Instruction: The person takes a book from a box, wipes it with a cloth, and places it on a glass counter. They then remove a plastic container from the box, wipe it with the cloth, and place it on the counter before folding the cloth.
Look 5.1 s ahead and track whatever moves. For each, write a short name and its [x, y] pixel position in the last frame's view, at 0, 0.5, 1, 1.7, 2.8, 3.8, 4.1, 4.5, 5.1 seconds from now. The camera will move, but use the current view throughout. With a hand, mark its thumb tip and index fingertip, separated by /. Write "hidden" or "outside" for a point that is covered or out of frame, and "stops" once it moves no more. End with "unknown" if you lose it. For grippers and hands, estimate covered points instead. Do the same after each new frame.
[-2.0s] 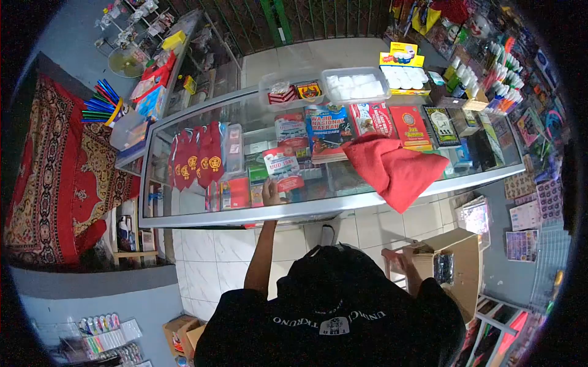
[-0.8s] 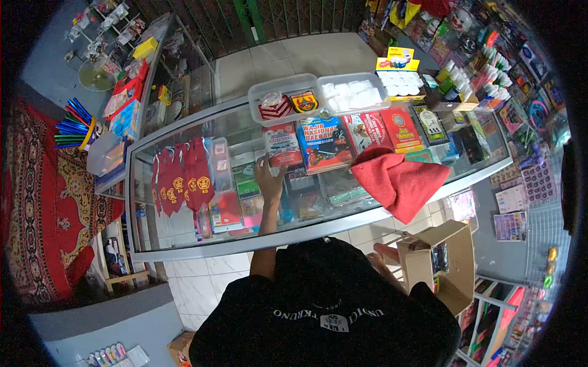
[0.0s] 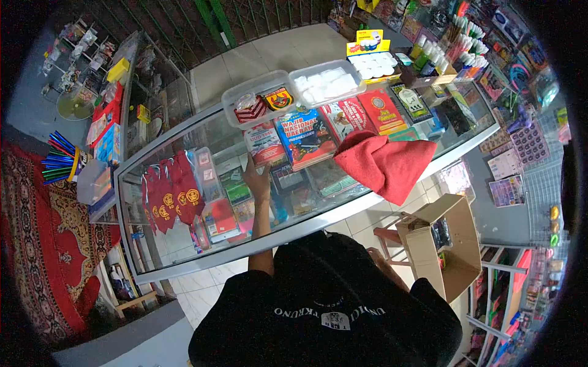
left hand: [271, 163]/[247, 155] [275, 186]/[254, 175] [296, 236]/[294, 232] [342, 246]/[341, 240] [432, 266]/[443, 260] [436, 254]/[439, 257] stops
right hand: [364, 251]/[363, 250] [390, 218]/[391, 216] [359, 168]/[372, 145] [414, 208]/[429, 200] [422, 298]/[421, 295] [434, 272]/[440, 268] [436, 265]/[441, 264] [435, 267]/[433, 266] [435, 273]/[434, 270]

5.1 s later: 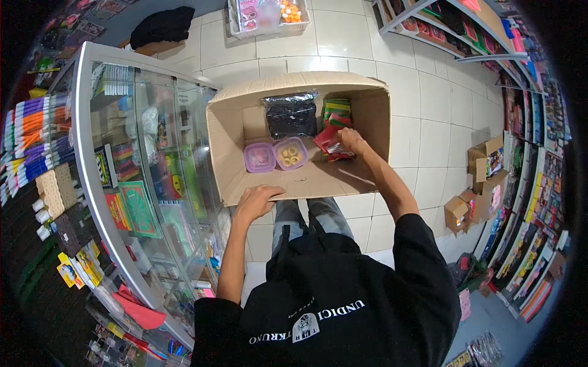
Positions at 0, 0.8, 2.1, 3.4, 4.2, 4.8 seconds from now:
red and white booklet: [331, 142] [325, 143] [305, 160] [331, 176] [357, 172] [373, 183]
red and blue books: hidden hidden [273, 110] [285, 118] [336, 113] [286, 149]
left hand: [271, 202]/[282, 190] [271, 202]/[283, 189] [276, 164]/[276, 150] [289, 154]/[288, 149] [329, 152]/[334, 143] [282, 154]/[290, 150]
right hand: [340, 141]/[338, 138] [334, 142]/[331, 129] [321, 166]/[323, 146] [351, 168]/[347, 155] [374, 174]/[373, 161] [394, 175]/[390, 170]

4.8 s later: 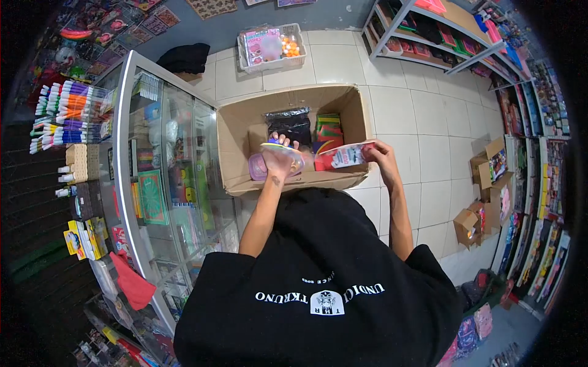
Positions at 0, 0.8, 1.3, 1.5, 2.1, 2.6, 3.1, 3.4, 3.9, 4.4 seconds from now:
red and white booklet: [347, 156] [337, 139] [261, 166] [234, 180] [202, 309] [169, 314] [150, 302] [148, 300] stops
red and blue books: [283, 154] [323, 155] [322, 141] stops
left hand: [270, 138]/[277, 135] [309, 139]/[315, 136] [255, 168]/[251, 160] [245, 201]/[242, 194] [219, 315]/[216, 310] [185, 321]/[183, 319] [163, 304]/[158, 307] [162, 300]/[156, 306] [155, 301]/[151, 307] [162, 306]/[157, 316]
right hand: [366, 149]/[362, 146] [355, 145]/[354, 137] [285, 166]/[281, 160] [258, 179]/[256, 174] [223, 270]/[225, 266] [232, 277]/[229, 272] [279, 262]/[277, 252] [267, 267]/[266, 256] stops

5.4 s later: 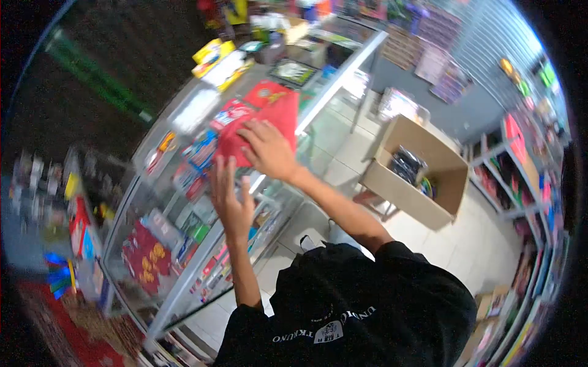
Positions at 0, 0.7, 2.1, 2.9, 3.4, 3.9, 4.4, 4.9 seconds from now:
red cloth: [260, 130] [269, 136] [263, 130] [258, 133] [258, 133] [257, 133] [254, 135] [273, 125]
purple tub with gold items: hidden [406, 179] [398, 185] [398, 184] [398, 192] stops
left hand: [245, 178]/[234, 160] [268, 159]/[248, 142] [286, 120]/[243, 125] [280, 121]/[242, 127] unknown
right hand: [246, 151]/[242, 134] [360, 213]/[359, 205] [400, 194]/[400, 195] [399, 191]/[401, 195] [398, 198]/[400, 198] [410, 179]/[406, 181] [414, 173]/[413, 176] [425, 167]/[424, 168]

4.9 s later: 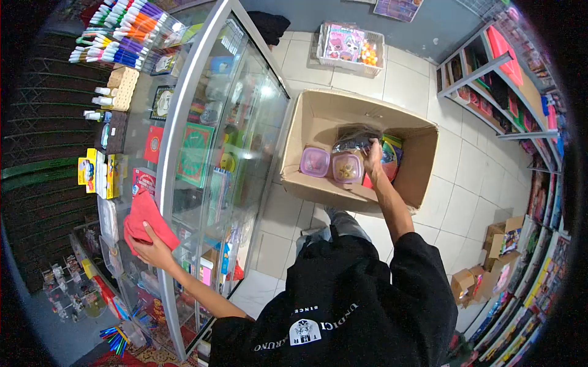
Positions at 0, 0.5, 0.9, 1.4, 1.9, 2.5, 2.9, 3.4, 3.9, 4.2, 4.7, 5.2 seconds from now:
black plastic-wrapped package: [356, 139] [343, 151] [256, 233] [242, 282] [239, 324] [233, 331] [233, 324] [213, 315] [178, 292] [165, 280] [158, 279] [151, 272]
left hand: [146, 224]/[130, 235] [215, 244]/[206, 235] [218, 251]/[220, 228] [214, 295]/[217, 285] [233, 324]/[233, 310] [233, 345]/[228, 331] [235, 338]/[229, 328] [209, 330]/[208, 321] [189, 308]/[188, 302] [176, 294]/[176, 285] [172, 289]/[173, 285] [166, 285]/[168, 279]
right hand: [371, 139]/[371, 140] [374, 159]/[369, 153] [312, 237]/[301, 223] [288, 316]/[257, 301] [253, 345]/[240, 345] [219, 335]/[221, 326] [214, 322]/[216, 312] [196, 309]/[194, 295] [167, 286]/[163, 277] [162, 289]/[158, 273] [163, 290]/[151, 275] [165, 285]/[153, 281]

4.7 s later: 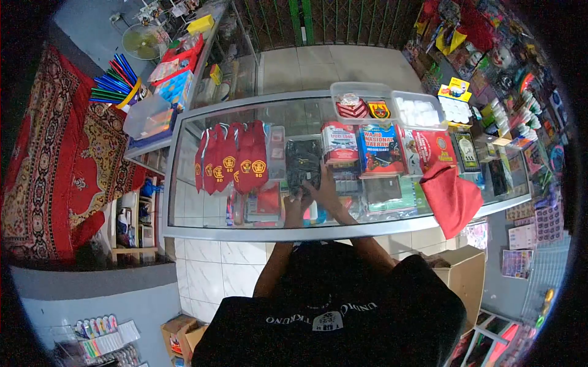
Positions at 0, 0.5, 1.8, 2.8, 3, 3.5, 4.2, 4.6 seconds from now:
black plastic-wrapped package: [302, 165] [302, 150] stops
clear container of white items: [418, 110] [418, 110] [418, 110] [418, 110] [418, 110] [421, 112] [395, 189] [282, 275]
left hand: [298, 192]/[298, 188] [291, 177]/[298, 177] [292, 211]/[294, 211] [389, 278]/[393, 269] [352, 239]/[346, 229] [333, 235]/[325, 224] [316, 276]/[297, 223] [263, 282]/[251, 267]
right hand: [305, 184]/[321, 162] [308, 183]/[310, 164] [334, 247]/[335, 240] [427, 255]/[427, 256] [456, 164]/[459, 161] [446, 120]/[444, 123] [445, 196]/[443, 192] [320, 280]/[321, 273]

